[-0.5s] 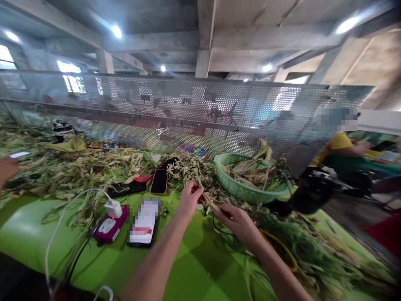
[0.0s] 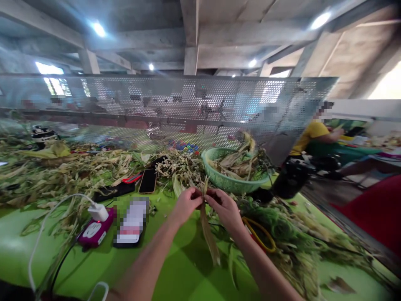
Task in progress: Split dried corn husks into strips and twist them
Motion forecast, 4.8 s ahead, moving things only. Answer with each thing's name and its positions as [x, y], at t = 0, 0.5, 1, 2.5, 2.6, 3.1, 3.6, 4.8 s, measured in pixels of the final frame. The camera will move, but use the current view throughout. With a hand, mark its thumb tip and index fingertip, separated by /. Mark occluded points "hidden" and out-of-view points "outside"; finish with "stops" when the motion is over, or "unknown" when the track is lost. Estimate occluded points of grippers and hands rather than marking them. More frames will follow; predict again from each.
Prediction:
dried corn husk strips: [204, 205] [206, 204] [201, 185] [201, 182] [204, 182] [215, 187] [213, 188] [217, 187]
left hand: [207, 197]/[203, 199] [204, 192]/[200, 194] [188, 182]/[183, 184] [203, 189]/[202, 197] [204, 189]/[203, 198] [213, 197]/[213, 205] [212, 196]/[211, 203] [210, 199]/[209, 208]
right hand: [206, 195]/[205, 194] [209, 193]/[208, 196] [237, 185]/[218, 179] [214, 191]/[216, 188] [216, 190]/[216, 186] [219, 191]/[217, 189] [218, 192]/[217, 192] [221, 187]/[223, 187]

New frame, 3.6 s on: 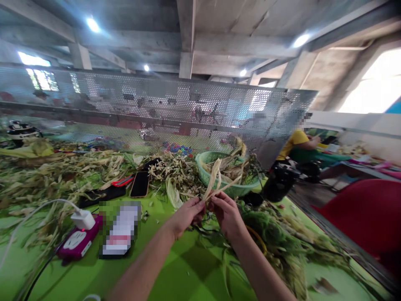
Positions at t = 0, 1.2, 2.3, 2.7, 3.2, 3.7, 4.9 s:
dried corn husk strips: [208, 192] [211, 192] [198, 196] [194, 197] [203, 199] [202, 198] [196, 194]
left hand: [207, 201]/[206, 208] [204, 204]/[203, 212] [193, 192]/[194, 201] [196, 194]/[196, 201] [204, 201]/[204, 208] [200, 199]/[203, 203] [196, 192]/[199, 196]
right hand: [212, 196]/[212, 197] [216, 192]/[217, 191] [201, 206]/[198, 202] [192, 217]/[188, 219] [216, 191]/[218, 192] [210, 196]/[210, 199] [206, 196]/[204, 209]

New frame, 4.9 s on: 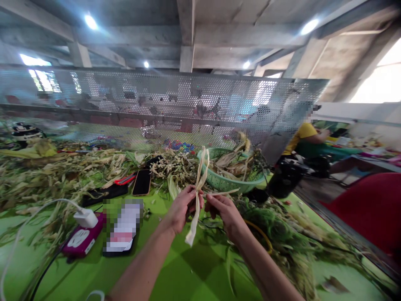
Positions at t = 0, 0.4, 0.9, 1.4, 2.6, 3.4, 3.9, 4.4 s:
dried corn husk strips: [199, 192] [206, 198] [212, 206] [208, 198] [208, 205] [197, 199] [206, 201] [196, 199]
left hand: [198, 190]/[202, 194] [208, 196]/[209, 200] [212, 206]/[213, 210] [208, 201]/[206, 203] [214, 204]/[212, 203] [200, 192]/[202, 194] [204, 199]/[209, 207] [186, 200]/[196, 199]
right hand: [208, 194]/[207, 207] [215, 190]/[212, 187] [212, 197]/[214, 187] [211, 197]/[208, 194] [210, 195]/[208, 192] [207, 196]/[205, 199] [210, 195]/[211, 197] [146, 227]/[140, 229]

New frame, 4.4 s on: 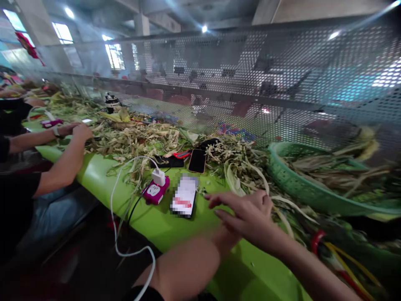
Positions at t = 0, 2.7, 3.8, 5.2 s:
dried corn husk strips: [273, 201] [272, 193] [260, 177] [293, 209]
left hand: [259, 197]/[271, 200] [263, 186]/[266, 196] [257, 171]/[257, 178] [305, 210]/[308, 218]
right hand: [219, 209]/[212, 208] [344, 221]/[320, 214] [267, 205]/[266, 206] [298, 199]/[295, 211]

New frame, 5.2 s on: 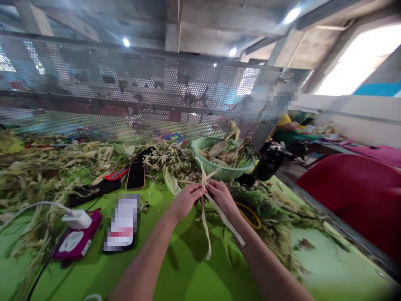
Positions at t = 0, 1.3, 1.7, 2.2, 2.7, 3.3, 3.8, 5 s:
dried corn husk strips: [204, 191] [197, 188] [191, 181] [191, 181] [198, 182] [198, 182] [192, 181] [197, 178]
left hand: [207, 189]/[211, 193] [198, 181]/[198, 192] [191, 178]/[194, 182] [195, 181]/[195, 181] [205, 186]/[201, 184] [203, 187]/[200, 183] [193, 182]/[192, 181] [200, 184]/[201, 184]
right hand: [204, 181]/[207, 190] [202, 184]/[201, 181] [198, 193]/[192, 190] [197, 191]/[194, 189] [203, 182]/[204, 184] [203, 183]/[207, 189] [200, 191]/[198, 185] [203, 183]/[200, 187]

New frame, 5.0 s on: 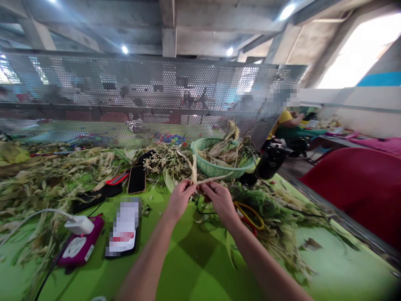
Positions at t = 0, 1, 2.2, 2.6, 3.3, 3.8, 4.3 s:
dried corn husk strips: [195, 180] [199, 188] [200, 184] [199, 188] stops
left hand: [198, 185]/[200, 186] [201, 198]/[203, 198] [200, 190]/[202, 190] [201, 193]/[200, 195] [200, 198]/[201, 200] stops
right hand: [202, 184]/[199, 188] [199, 190]/[202, 183] [206, 183]/[204, 185] [210, 182]/[204, 182] [206, 191]/[204, 195] [205, 192]/[204, 195] [203, 193]/[200, 195]

